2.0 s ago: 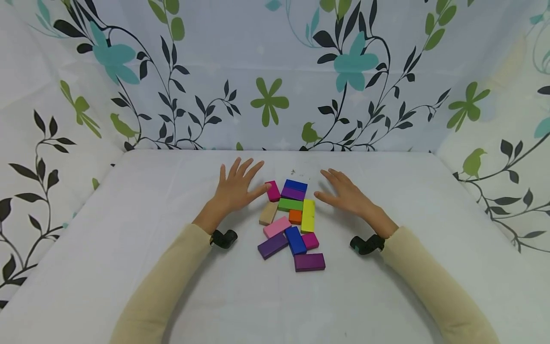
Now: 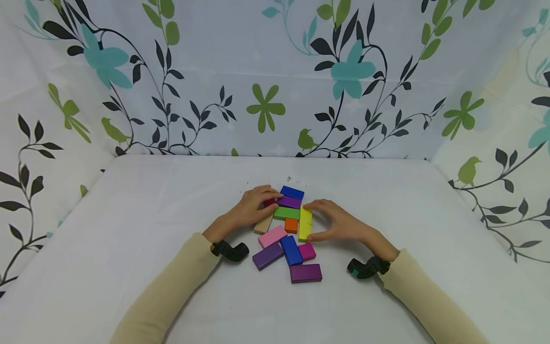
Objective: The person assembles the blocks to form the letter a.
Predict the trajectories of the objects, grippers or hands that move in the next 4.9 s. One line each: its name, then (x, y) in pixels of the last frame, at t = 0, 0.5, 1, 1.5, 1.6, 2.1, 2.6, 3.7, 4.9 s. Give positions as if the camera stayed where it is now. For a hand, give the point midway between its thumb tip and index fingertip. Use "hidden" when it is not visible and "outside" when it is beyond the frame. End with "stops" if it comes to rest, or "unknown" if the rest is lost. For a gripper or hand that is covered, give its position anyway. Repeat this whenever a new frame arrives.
yellow block: (305, 224) (309, 221) (310, 217) (312, 214) (312, 212) (314, 205) (315, 201) stops

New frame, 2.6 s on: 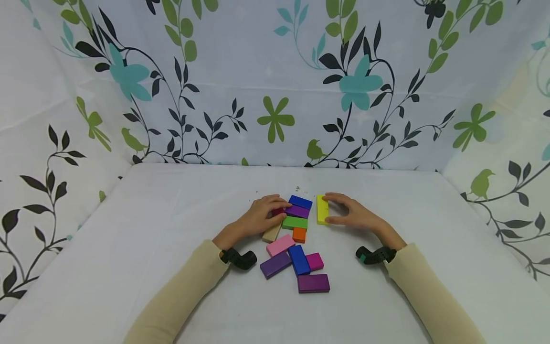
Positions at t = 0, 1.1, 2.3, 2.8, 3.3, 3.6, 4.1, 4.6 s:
left hand: (283, 211) (296, 203) (295, 199) stops

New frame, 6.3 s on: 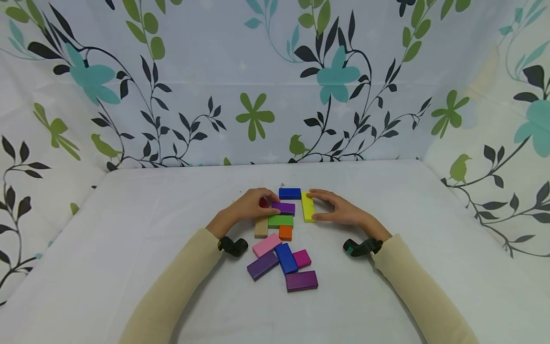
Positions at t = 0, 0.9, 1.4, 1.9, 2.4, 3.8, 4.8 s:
purple block: (284, 208) (270, 209) (268, 206) (264, 201) (265, 200) stops
long magenta block: (264, 204) (252, 206) (249, 206) stops
left hand: (274, 207) (262, 209) (260, 208) (255, 203) (255, 201) (256, 197) (253, 197)

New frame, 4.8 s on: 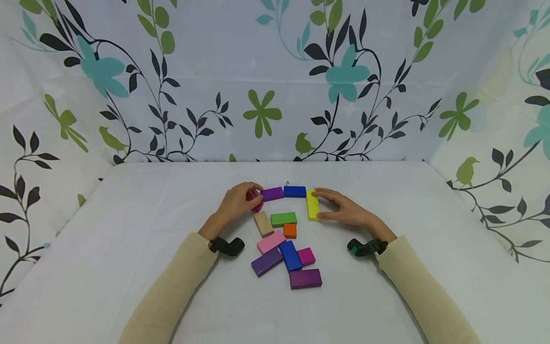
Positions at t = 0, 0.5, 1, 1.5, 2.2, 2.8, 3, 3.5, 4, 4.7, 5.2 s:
left hand: (258, 194) (261, 193) (270, 200) (279, 209) (284, 228) (287, 231) stops

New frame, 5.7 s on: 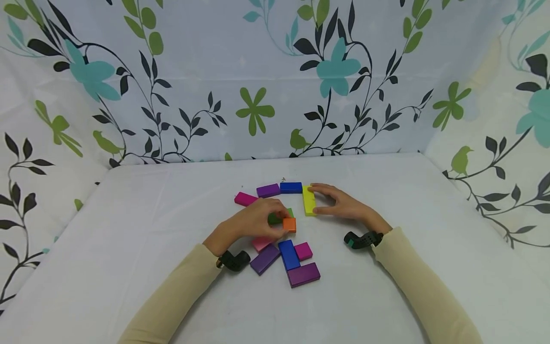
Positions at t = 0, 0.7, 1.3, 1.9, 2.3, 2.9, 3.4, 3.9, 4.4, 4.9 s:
small orange block: (290, 225) (305, 223) (316, 222) (310, 224) (311, 222) stops
left hand: (283, 225) (300, 223) (310, 222) (304, 224) (302, 222) (303, 220) (302, 218) (294, 215) (284, 213) (281, 215)

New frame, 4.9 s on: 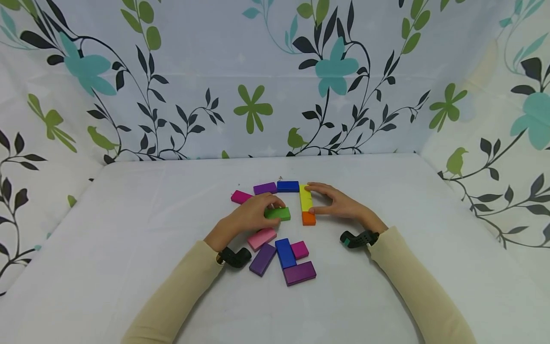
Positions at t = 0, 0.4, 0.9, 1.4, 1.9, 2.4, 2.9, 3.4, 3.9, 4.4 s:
green block: (278, 214) (283, 217) (285, 219) (290, 218) stops
left hand: (278, 214) (283, 216) (280, 218) (285, 219) (286, 219) (285, 218) (279, 211) (268, 216) (257, 222) (253, 222)

